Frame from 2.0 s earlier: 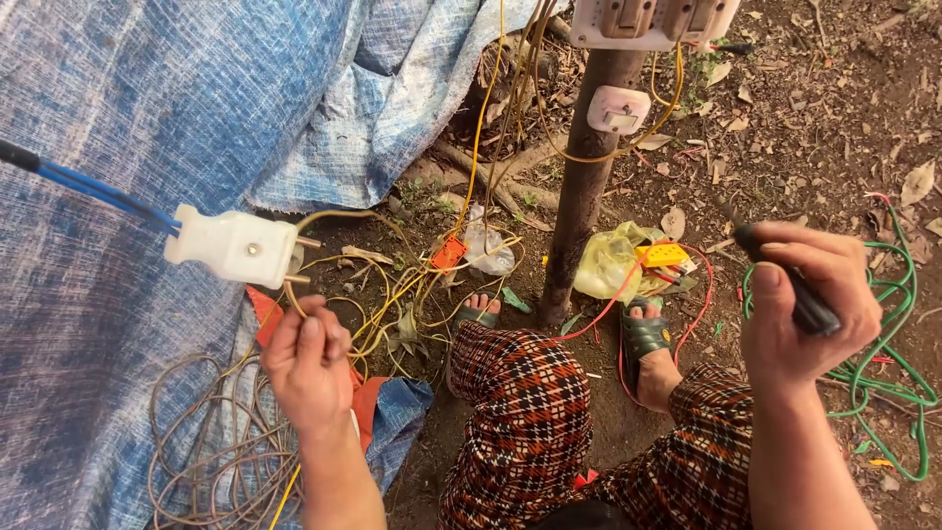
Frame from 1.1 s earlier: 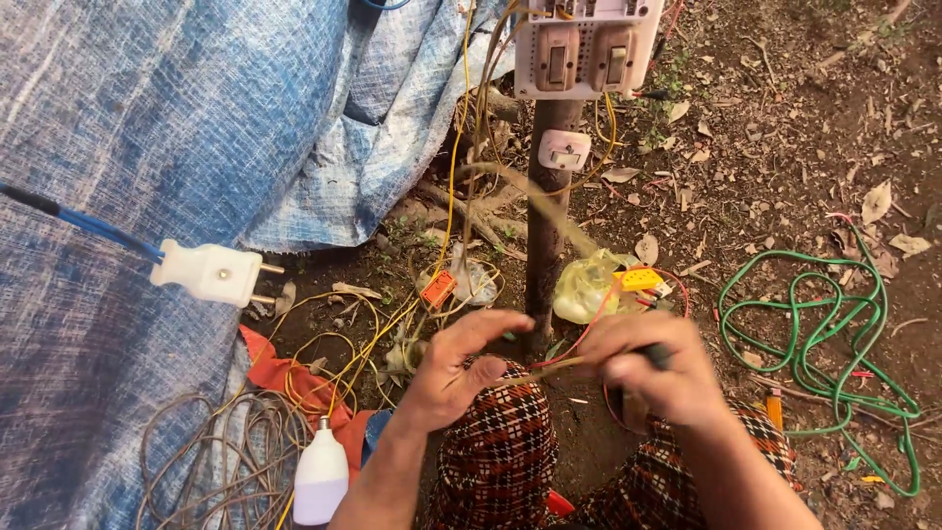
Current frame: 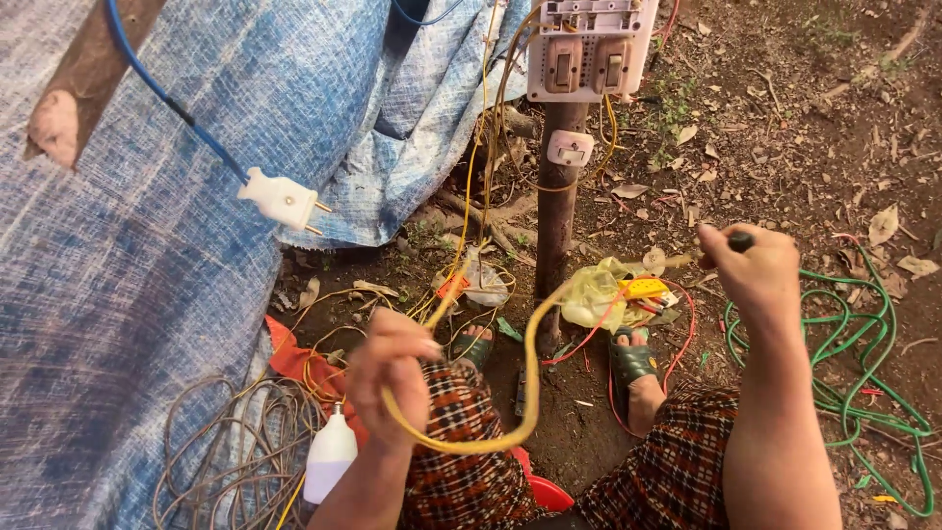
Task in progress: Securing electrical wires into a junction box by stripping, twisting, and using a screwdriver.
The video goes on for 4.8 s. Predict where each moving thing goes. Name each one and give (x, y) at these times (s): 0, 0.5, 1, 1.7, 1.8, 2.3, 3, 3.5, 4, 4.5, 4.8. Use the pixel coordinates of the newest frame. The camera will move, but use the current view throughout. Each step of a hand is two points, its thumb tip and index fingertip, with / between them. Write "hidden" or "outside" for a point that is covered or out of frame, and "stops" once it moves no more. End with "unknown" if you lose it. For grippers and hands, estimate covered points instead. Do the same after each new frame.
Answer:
dark-handled screwdriver: (729, 247) (543, 300) (557, 300) (572, 290) (572, 291) (598, 274) stops
yellow wire with taped splice: (508, 434) (525, 352) (526, 280) (539, 261) (541, 262) (557, 248) stops
orange socket block: (452, 287) (452, 287) (452, 287) (452, 287) (452, 287) (452, 287) (452, 287) (453, 306) (460, 282) (434, 242) (421, 263)
clear plastic bag: (484, 281) (484, 281) (484, 281) (484, 281) (484, 281) (484, 281) (484, 281) (484, 281) (482, 294) (472, 266) (464, 271)
left hand: (410, 350)/(431, 358) (637, 489)/(639, 487) (480, 229)/(474, 214) (539, 268)/(539, 261) (538, 268)/(539, 265) (463, 230)/(471, 217) (454, 261)/(459, 250) (437, 341)/(443, 335) (428, 305)/(432, 296) (414, 281)/(414, 268) (405, 277)/(405, 266)
right hand: (707, 229)/(704, 258) (517, 311)/(528, 332) (526, 313)/(535, 321) (544, 291)/(538, 289) (543, 290)/(538, 292) (561, 276)/(556, 279) (568, 277)/(560, 279) (570, 272)/(560, 273) (570, 275)/(563, 275) stops

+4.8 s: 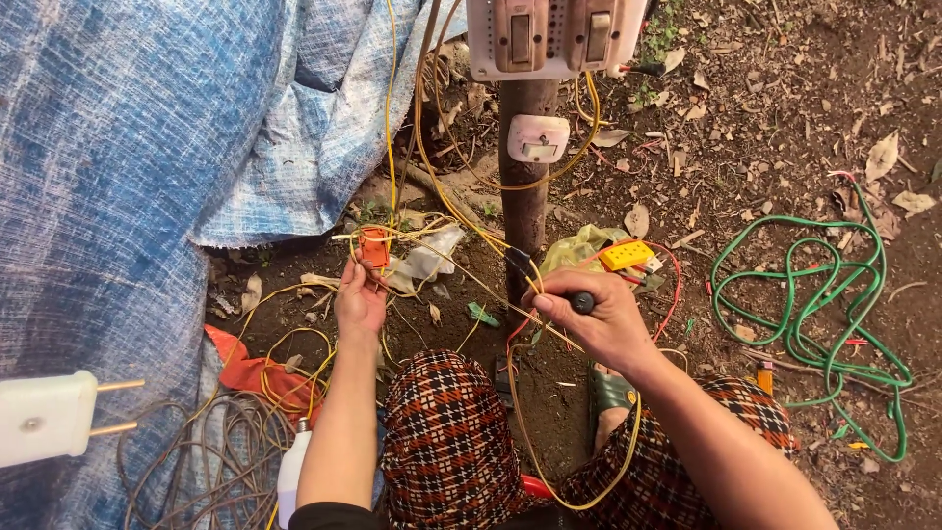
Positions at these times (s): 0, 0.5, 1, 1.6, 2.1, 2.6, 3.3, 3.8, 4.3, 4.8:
dark-handled screwdriver: (580, 302) (588, 316) (595, 317) (607, 322) (604, 327) (602, 324) (620, 299) (617, 293) (611, 286) (622, 282)
yellow wire with taped splice: (527, 266) (533, 276) (543, 278) (553, 283) (551, 284) (549, 282) (563, 257) (560, 251) (555, 245) (565, 243)
orange socket block: (374, 247) (406, 264) (405, 258) (403, 239) (413, 255) (456, 325) (264, 432) (272, 457) stops
clear plastic bag: (424, 258) (450, 266) (447, 263) (446, 266) (449, 268) (446, 272) (365, 324) (366, 315) (370, 300) (391, 363)
left hand: (357, 264)/(357, 250) (411, 334)/(410, 319) (411, 287)/(408, 281) (409, 278)/(409, 265) (417, 300)/(419, 287) (430, 341)/(433, 338) (228, 439)/(224, 440) (357, 370)/(346, 361) (391, 342)/(389, 343) (384, 385)/(383, 365)
right hand: (537, 299)/(528, 305) (545, 312)/(537, 315) (553, 313)/(544, 315) (566, 314)/(553, 315) (566, 320)/(554, 320) (562, 318)/(555, 318) (573, 296)/(572, 293) (574, 283)/(567, 283) (571, 275)/(562, 277) (580, 278)/(578, 275)

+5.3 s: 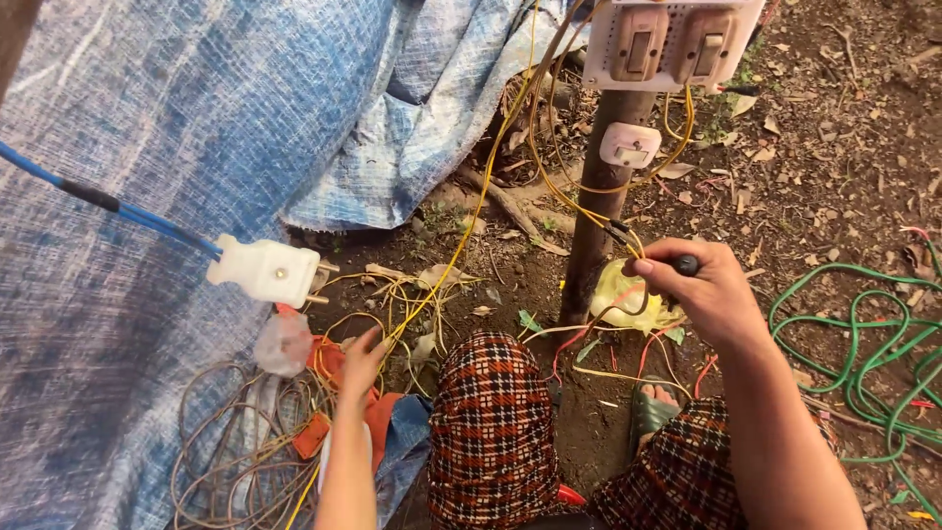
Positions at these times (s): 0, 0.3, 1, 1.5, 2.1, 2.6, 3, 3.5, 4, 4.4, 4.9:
dark-handled screwdriver: (684, 265) (707, 280) (708, 279) (630, 287) (642, 281) (675, 276) (677, 281) (662, 290) (669, 278) (688, 272) (686, 278)
yellow wire with taped splice: (621, 233) (642, 244) (642, 240) (588, 255) (598, 262) (626, 250) (625, 255) (621, 261) (623, 259) (639, 252) (631, 261)
left hand: (386, 343)/(380, 327) (411, 283)/(414, 287) (400, 263)/(400, 252) (575, 238)/(582, 218) (590, 261)/(596, 245) (619, 259)/(624, 239) (621, 260)/(624, 259) (612, 267)/(613, 271) (616, 260)/(614, 266) (618, 249)/(603, 251) (627, 253)/(627, 243)
right hand: (637, 269)/(633, 266) (660, 283)/(653, 277) (661, 278)/(655, 277) (595, 286)/(589, 275) (596, 279)/(596, 278) (627, 265)/(626, 262) (632, 264)/(629, 264) (632, 267)/(628, 266) (629, 274)/(627, 271) (641, 266)/(645, 265) (648, 264)/(638, 258)

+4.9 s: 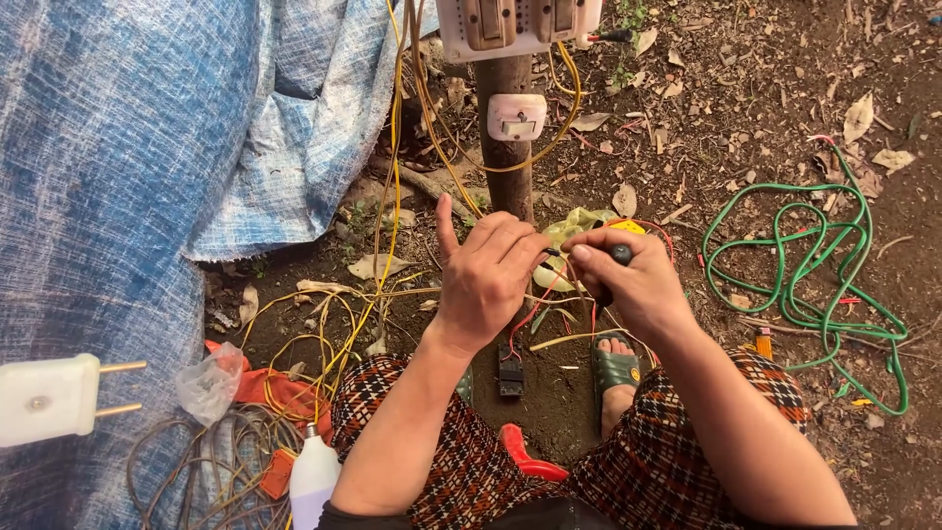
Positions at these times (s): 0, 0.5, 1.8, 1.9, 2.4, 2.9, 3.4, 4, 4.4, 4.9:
dark-handled screwdriver: (615, 261) (611, 271) (585, 264) (588, 265) (584, 268) (589, 269) (587, 274) (590, 268) (581, 277) (582, 286)
yellow wire with taped splice: (556, 252) (554, 256) (540, 261) (536, 262) (533, 259) (535, 254) (539, 260) (543, 261) (545, 264) (538, 248)
left hand: (549, 246)/(548, 234) (550, 254)/(550, 242) (535, 260)/(547, 247) (537, 262)/(543, 234) (531, 257)/(537, 228) (515, 239)/(502, 242) (530, 251)/(536, 253) (539, 255)/(546, 260) (542, 255)/(547, 260) (542, 248)/(545, 259)
right hand: (575, 252)/(566, 246) (556, 268)/(558, 254) (544, 268)/(544, 269) (538, 268)/(538, 264) (531, 278)/(534, 255) (545, 267)/(542, 262) (543, 273)/(540, 266) (555, 256)/(554, 271) (554, 258)/(557, 271) (555, 250)/(558, 258)

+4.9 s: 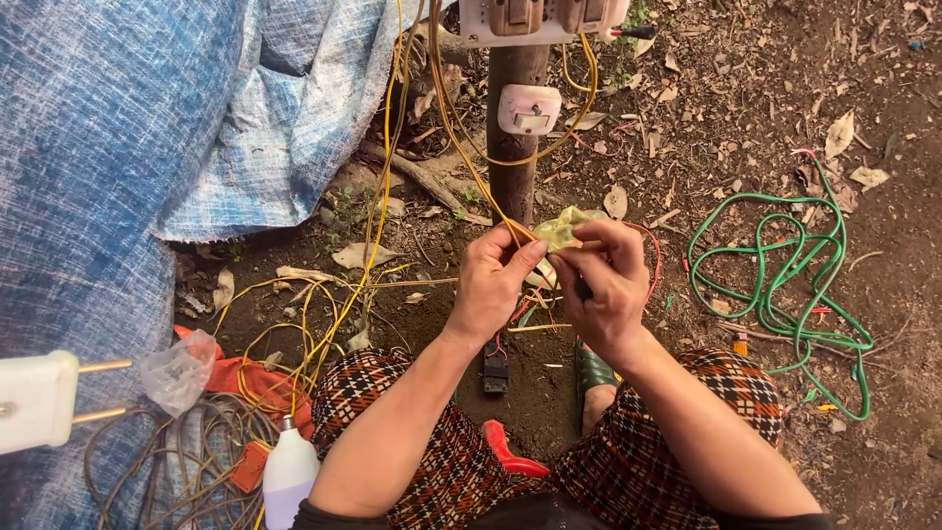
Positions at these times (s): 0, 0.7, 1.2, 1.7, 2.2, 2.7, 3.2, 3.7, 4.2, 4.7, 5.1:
dark-handled screwdriver: (581, 286) (605, 263) (610, 260) (598, 267) (575, 277) (580, 278) (575, 279) (574, 288) (584, 270) (584, 276) (592, 280)
yellow wire with taped splice: (539, 244) (556, 246) (560, 247) (548, 248) (529, 259) (521, 236) (519, 240) (492, 243) (511, 229) (469, 208) (479, 218)
left hand: (544, 245)/(547, 257) (555, 247)/(568, 241) (554, 258)/(556, 249) (544, 244)/(552, 234) (531, 238)/(535, 240) (509, 222)/(523, 215) (525, 238)/(536, 247) (465, 209)/(486, 212) (528, 233)/(544, 232) (533, 242)/(536, 229) (466, 194)/(479, 194)
right hand: (555, 248)/(558, 256) (565, 238)/(560, 244) (566, 245)/(563, 252) (557, 252)/(548, 249) (537, 271)/(526, 270) (538, 272)/(531, 275) (533, 270)/(530, 282) (533, 295)/(529, 301) (543, 270)/(540, 281) (542, 267)/(536, 271) (552, 282)/(541, 275)

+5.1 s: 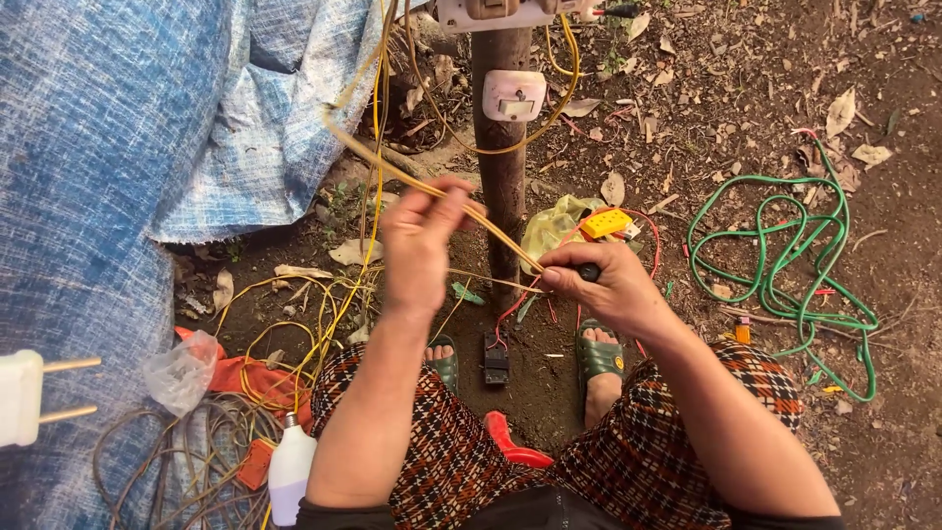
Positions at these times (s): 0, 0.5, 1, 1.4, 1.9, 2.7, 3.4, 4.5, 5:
dark-handled screwdriver: (587, 272) (629, 260) (650, 260) (675, 272) (625, 259) (560, 280) (539, 303) (560, 255) (553, 256)
yellow wire with taped splice: (471, 213) (443, 222) (459, 236) (466, 257) (459, 256) (511, 245) (451, 241) (496, 213) (503, 228)
left hand: (457, 189)/(470, 189) (324, 170)/(335, 161) (313, 209)/(326, 196) (299, 241)/(321, 238) (485, 311)/(488, 318) (452, 198)/(471, 193) (370, 155)/(373, 143) (498, 212)/(491, 185) (510, 211)/(511, 204)
right hand: (547, 275)/(536, 269) (595, 267)/(597, 274) (624, 261)/(628, 267) (635, 278)/(635, 275) (595, 261)/(588, 249) (520, 284)/(523, 293) (507, 322)/(511, 319) (519, 253)/(509, 255) (508, 254)/(507, 265)

